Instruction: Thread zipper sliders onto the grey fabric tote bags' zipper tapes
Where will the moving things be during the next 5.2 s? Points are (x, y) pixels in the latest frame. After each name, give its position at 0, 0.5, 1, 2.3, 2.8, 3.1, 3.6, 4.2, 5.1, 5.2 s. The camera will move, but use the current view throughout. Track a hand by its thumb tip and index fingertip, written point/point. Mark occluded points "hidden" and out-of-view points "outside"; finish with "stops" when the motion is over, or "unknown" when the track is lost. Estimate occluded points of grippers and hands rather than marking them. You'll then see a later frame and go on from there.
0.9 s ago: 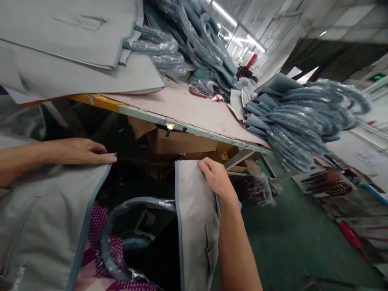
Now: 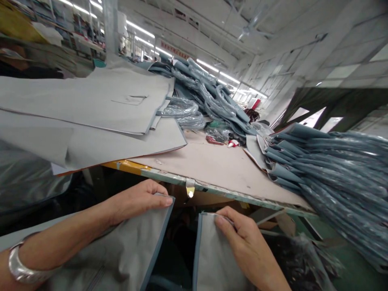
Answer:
grey tote bag with blue zipper tape: (136, 251) (156, 235) (161, 234) (173, 223) stops
left hand: (176, 204)/(159, 211) (182, 203)/(174, 211) (186, 200)/(172, 206) (189, 199)/(177, 204) (189, 198)/(179, 204) (190, 196)/(179, 202) (191, 196)/(181, 202) (193, 195)/(182, 202) (190, 199)/(182, 204) (190, 199)/(183, 203)
right hand: (215, 215)/(214, 230) (234, 216)/(218, 214) (201, 202)/(208, 213) (196, 200)/(203, 208) (196, 196)/(202, 206) (195, 195)/(201, 204) (195, 194)/(201, 203) (196, 192)/(200, 203) (192, 201)/(198, 208) (191, 200)/(198, 207)

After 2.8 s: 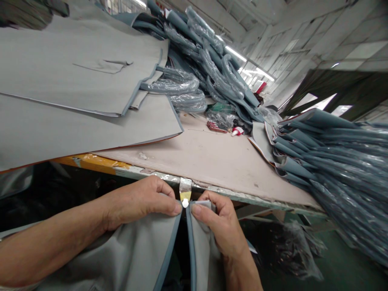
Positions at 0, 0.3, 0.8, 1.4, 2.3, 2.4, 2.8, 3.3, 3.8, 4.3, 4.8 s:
left hand: (183, 209)/(168, 216) (184, 206)/(168, 213) (185, 206)/(171, 213) (188, 206)/(173, 211) (183, 211)/(172, 215) (183, 211)/(173, 215) (184, 208)/(175, 211) (183, 211)/(172, 214) (183, 211)/(171, 215) (185, 206)/(175, 211) (187, 204)/(176, 207)
right hand: (192, 206)/(200, 217) (191, 204)/(199, 214) (191, 204)/(199, 213) (193, 201)/(198, 213) (186, 214)/(194, 220) (185, 213)/(194, 219) (188, 211)/(196, 216) (185, 214)/(194, 220) (186, 214)/(196, 218) (186, 206)/(196, 212) (187, 205)/(195, 210)

